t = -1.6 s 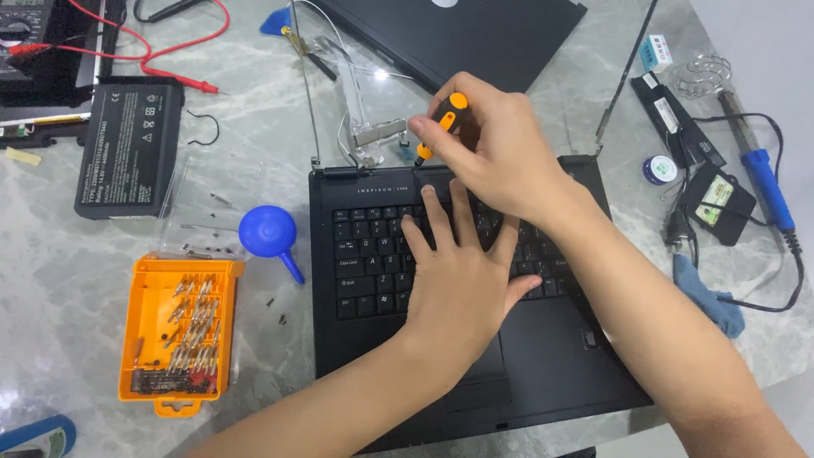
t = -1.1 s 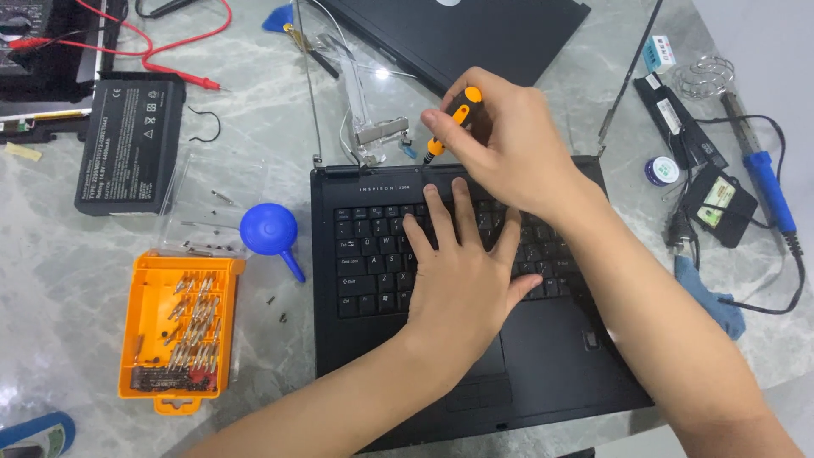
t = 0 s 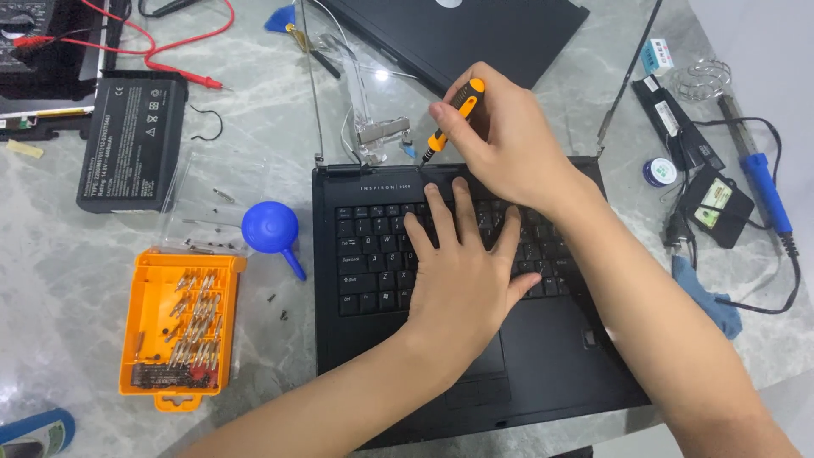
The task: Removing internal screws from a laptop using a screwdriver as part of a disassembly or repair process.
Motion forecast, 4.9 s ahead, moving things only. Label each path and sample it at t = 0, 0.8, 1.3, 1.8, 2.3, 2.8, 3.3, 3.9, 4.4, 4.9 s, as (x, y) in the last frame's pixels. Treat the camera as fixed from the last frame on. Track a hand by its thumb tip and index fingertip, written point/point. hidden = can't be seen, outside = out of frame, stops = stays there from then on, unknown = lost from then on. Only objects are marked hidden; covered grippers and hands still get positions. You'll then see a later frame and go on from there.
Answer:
orange and black screwdriver: (454, 118) (435, 133) (423, 143) (423, 132) (423, 151) (420, 145) (420, 139) (415, 142) (410, 144) (428, 134)
right hand: (434, 106)/(445, 112) (412, 125)/(439, 143) (429, 145)/(418, 140) (396, 146)/(428, 131) (398, 129)/(445, 127) (426, 138)/(421, 135) (403, 146)/(404, 121) (405, 115)/(432, 114) (409, 146)/(396, 136) (419, 151)/(411, 145)

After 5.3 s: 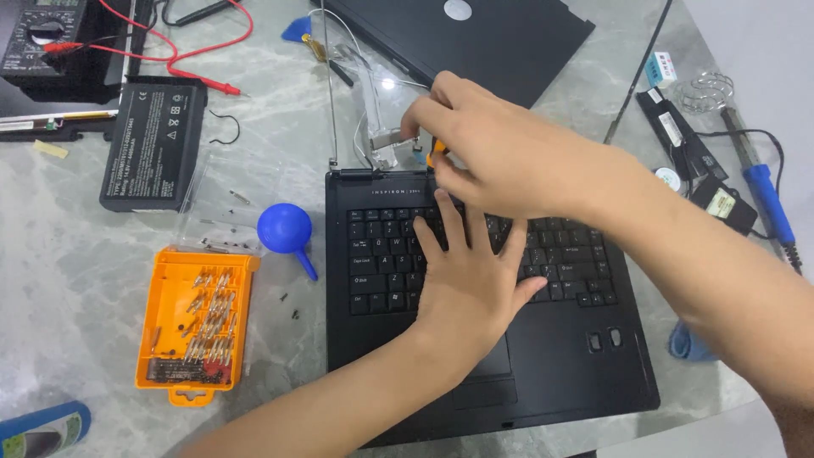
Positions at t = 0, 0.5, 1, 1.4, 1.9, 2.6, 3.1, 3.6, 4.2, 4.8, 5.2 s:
orange and black screwdriver: (439, 148) (445, 140) (440, 156) (435, 160) (444, 148) (443, 158) (439, 154) (457, 133) (488, 101) hidden hidden
left hand: (542, 279)/(521, 204) (544, 279)/(521, 205) (542, 278)/(518, 210) (543, 279)/(520, 204) (542, 279)/(521, 204) (542, 279)/(522, 205) (543, 277)/(520, 205) (539, 272)/(520, 212) (538, 270)/(519, 210) (529, 281)/(512, 225) (526, 280)/(510, 222)
right hand: (432, 156)/(415, 133) (419, 150)/(444, 132) (426, 126)/(459, 123) (427, 132)/(453, 125) (446, 144)/(433, 125) (410, 130)/(455, 114) (421, 123)/(447, 128) (414, 132)/(435, 92) (462, 80)/(448, 70) (436, 168)/(445, 184) (445, 178)/(448, 184)

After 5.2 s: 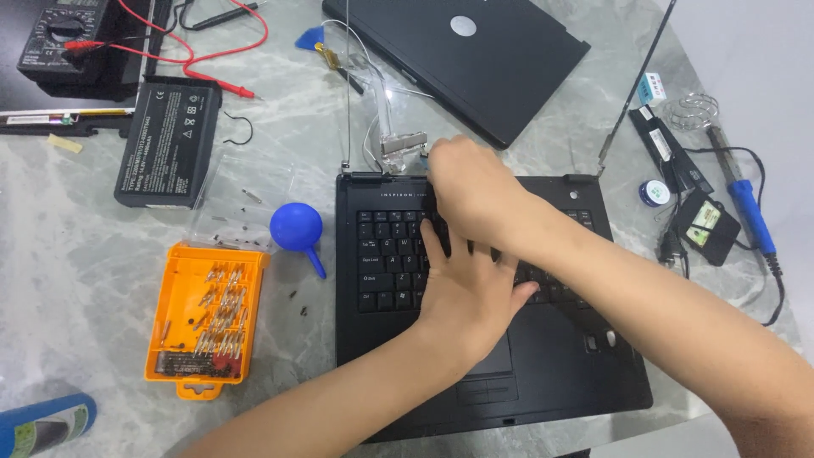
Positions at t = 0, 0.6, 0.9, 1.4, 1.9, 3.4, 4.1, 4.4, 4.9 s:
orange and black screwdriver: hidden hidden (438, 164) hidden hidden (409, 140) (422, 148) (426, 150) (412, 157)
left hand: (525, 283)/(511, 228) (529, 282)/(516, 226) (529, 284)/(517, 228) (531, 286)/(518, 229) (521, 282)/(518, 221) (454, 264)/(416, 210) stops
right hand: (450, 185)/(452, 190) (452, 187)/(448, 182) (426, 185)/(441, 172) (441, 177)/(445, 180) (315, 282)/(313, 274) (382, 134)/(417, 150) (404, 138)/(435, 152) (413, 144)/(436, 155) (389, 127)/(406, 140)

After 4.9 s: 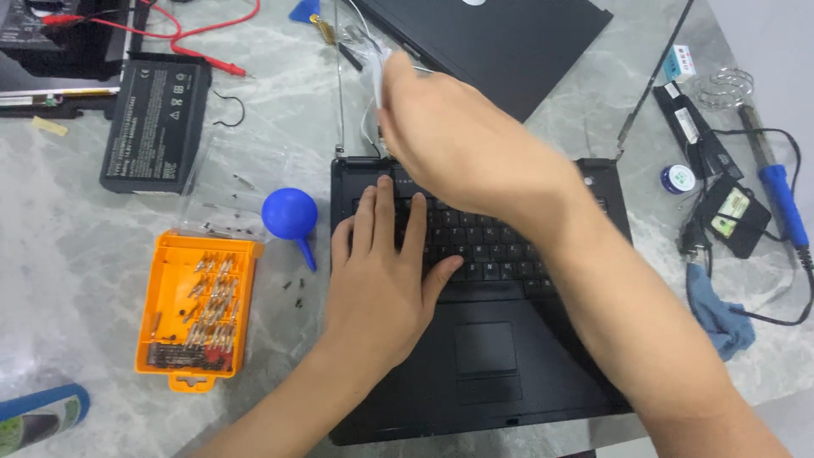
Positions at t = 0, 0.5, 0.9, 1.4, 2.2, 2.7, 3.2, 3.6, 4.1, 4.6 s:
orange and black screwdriver: (412, 141) (395, 149) (398, 148) (399, 148) (402, 149) (395, 152) (397, 149) (398, 146) (400, 147) (393, 145)
right hand: (385, 107)/(404, 121) (377, 98)/(418, 118) (380, 92)/(421, 115) (395, 107)/(393, 113) (412, 99)/(428, 109) (387, 118)/(401, 117) (391, 128)/(385, 117) (386, 91)/(416, 108) (368, 99)/(423, 113) (371, 107)/(389, 90)

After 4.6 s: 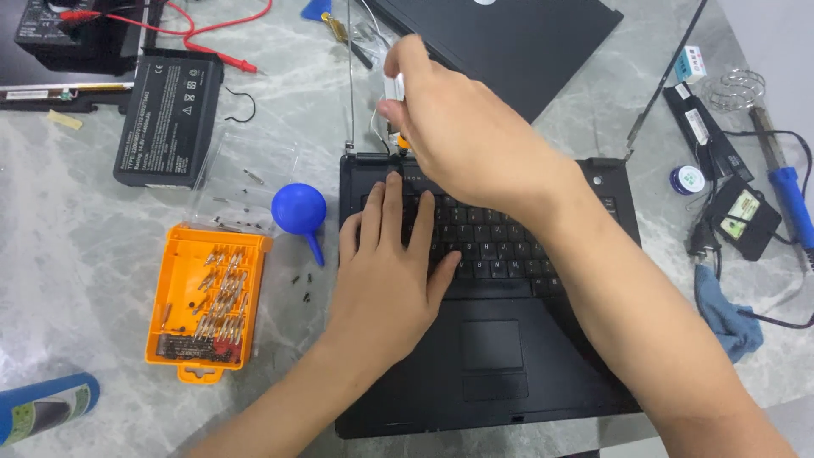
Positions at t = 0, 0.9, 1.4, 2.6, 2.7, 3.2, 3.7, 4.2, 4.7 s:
orange and black screwdriver: (403, 141) (412, 105) (403, 100) (412, 108) (413, 105) (411, 109) (411, 108) (406, 108) (412, 109)
left hand: (453, 250)/(426, 195) (444, 110)/(413, 100) (421, 98)/(393, 97) (423, 98)/(402, 85) (420, 98)/(411, 81) (431, 114)/(419, 92) (447, 109)/(388, 110) (436, 102)/(373, 109) (432, 104)/(378, 110)
right hand: (382, 103)/(400, 86) (406, 143)/(409, 75) (402, 141)/(395, 46) (406, 126)/(419, 101) (400, 129)/(419, 101) (412, 137)/(411, 99) (402, 140)/(393, 74) (392, 141)/(390, 26) (401, 137)/(392, 25)

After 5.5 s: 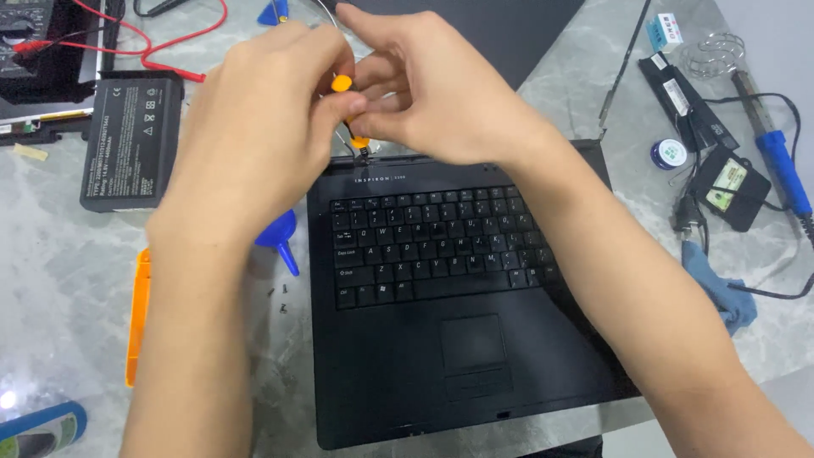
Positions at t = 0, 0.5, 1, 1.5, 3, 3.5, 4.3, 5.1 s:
orange and black screwdriver: (350, 112) (358, 109) (349, 111) (348, 111) (353, 112) (347, 111) (250, 190) (225, 246)
left hand: (355, 100)/(328, 92) (352, 97)/(357, 82) (355, 105)/(347, 96) (361, 106)/(354, 97) (353, 114)/(356, 91) (344, 121)/(346, 111) (274, 195)/(255, 184) (231, 237)/(237, 242)
right hand: (345, 132)/(317, 63) (354, 128)/(320, 34) (353, 127)/(328, 65) (361, 120)/(331, 68) (358, 129)/(334, 74) (351, 138)/(318, 56) (333, 227)/(321, 203) (266, 305)/(272, 287)

